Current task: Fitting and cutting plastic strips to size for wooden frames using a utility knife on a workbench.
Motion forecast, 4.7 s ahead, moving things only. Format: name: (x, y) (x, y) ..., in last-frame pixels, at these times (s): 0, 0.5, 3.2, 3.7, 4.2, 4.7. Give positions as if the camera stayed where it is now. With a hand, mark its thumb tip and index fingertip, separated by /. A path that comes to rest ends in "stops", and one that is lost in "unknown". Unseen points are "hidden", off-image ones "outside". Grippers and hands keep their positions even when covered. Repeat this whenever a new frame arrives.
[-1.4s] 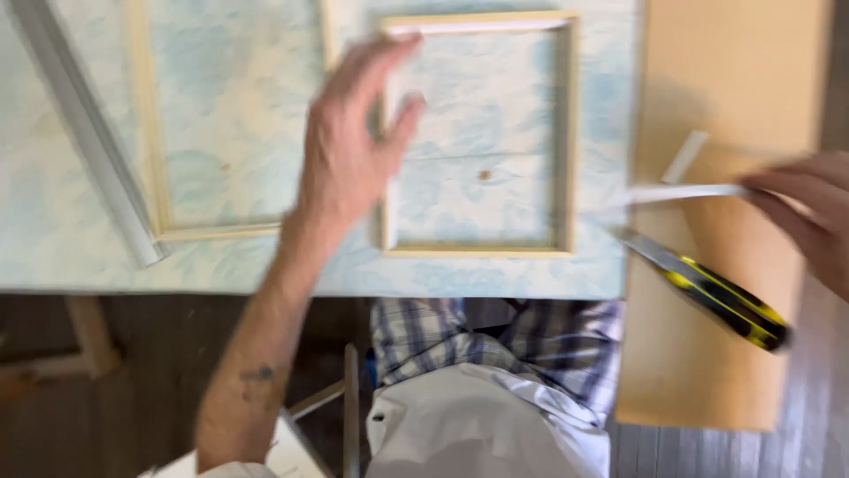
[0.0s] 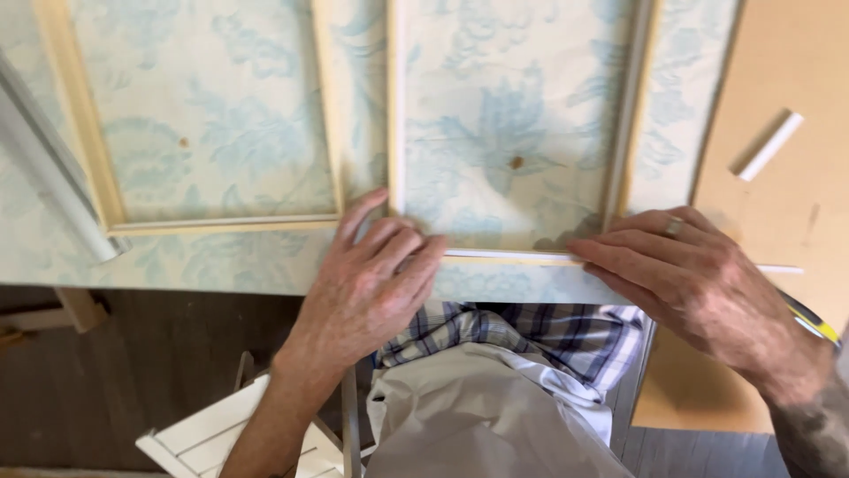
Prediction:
long white plastic strip: (590, 259) (625, 262) (621, 259) (603, 260) (600, 259) (596, 259)
yellow and black utility knife: (803, 316) (803, 316) (729, 404) (611, 370) (606, 370) (604, 368)
left hand: (436, 256)/(443, 237) (572, 260)/(570, 253) (592, 260)/(595, 257) (574, 261)/(592, 252) (559, 247)/(591, 256) (558, 245)/(589, 255)
right hand: (600, 281)/(572, 241) (597, 274)/(611, 213) outside/(686, 436) (572, 388)/(581, 391) (568, 383)/(575, 386) (565, 382)/(574, 383)

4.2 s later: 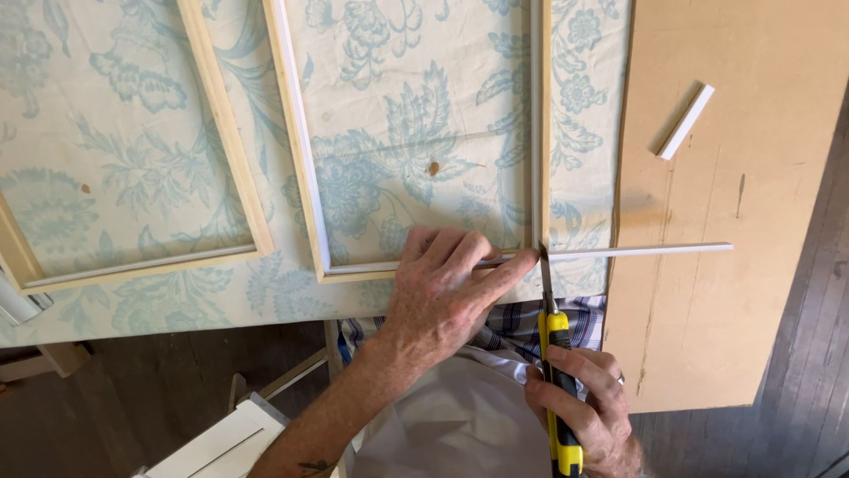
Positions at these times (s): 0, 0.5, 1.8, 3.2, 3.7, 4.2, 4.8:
long white plastic strip: (533, 256) (529, 257) (532, 257) (662, 248) (684, 245) (683, 248) (663, 236)
yellow and black utility knife: (560, 365) (557, 364) (557, 363) (759, 382) (744, 344) (732, 344) (730, 345)
left hand: (495, 246)/(527, 253) (492, 245)/(525, 252) (500, 250)/(524, 254) (633, 254)/(654, 247) (640, 245)/(670, 248) (647, 250)/(671, 253) (655, 245)/(695, 236)
right hand: (530, 380)/(533, 385) (527, 379)/(533, 381) (527, 381)/(531, 373) (682, 396)/(734, 365) (673, 374)/(709, 326) (664, 374)/(697, 323) (659, 370)/(690, 323)

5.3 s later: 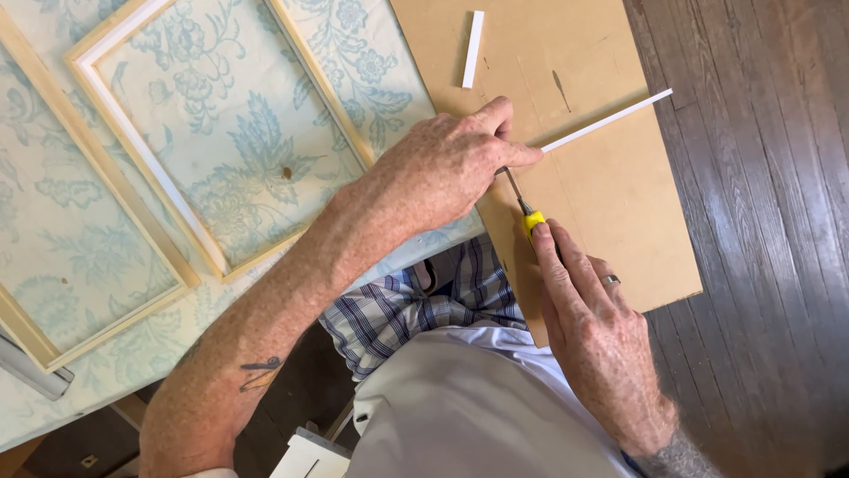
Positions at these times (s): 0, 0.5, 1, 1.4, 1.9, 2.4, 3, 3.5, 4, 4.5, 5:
long white plastic strip: (504, 163) (505, 163) (504, 163) (506, 165) (502, 165) (414, 214) (379, 238) (307, 227) (320, 217) (304, 227) (285, 232)
yellow and black utility knife: (539, 235) (539, 236) (540, 236) (539, 238) (599, 286) (563, 85) (505, 111) (507, 125) stops
left hand: (477, 159)/(536, 155) (468, 157)/(539, 157) (466, 161)/(541, 154) (467, 167)/(541, 153) (481, 169)/(533, 150) (468, 184)/(515, 148) (442, 213)/(423, 167) (330, 215)/(310, 199) (326, 204)/(310, 192) (337, 211)/(320, 195) (320, 217)/(321, 196)
right hand: (546, 283)/(540, 231) (549, 279)/(539, 231) (560, 284)/(537, 229) (563, 285)/(537, 229) (618, 329)/(618, 260) (580, 113)/(554, 56) (517, 160)/(497, 116) (379, 179)/(364, 168) (387, 169)/(378, 152) (364, 190)/(345, 176) (357, 189)/(328, 181)

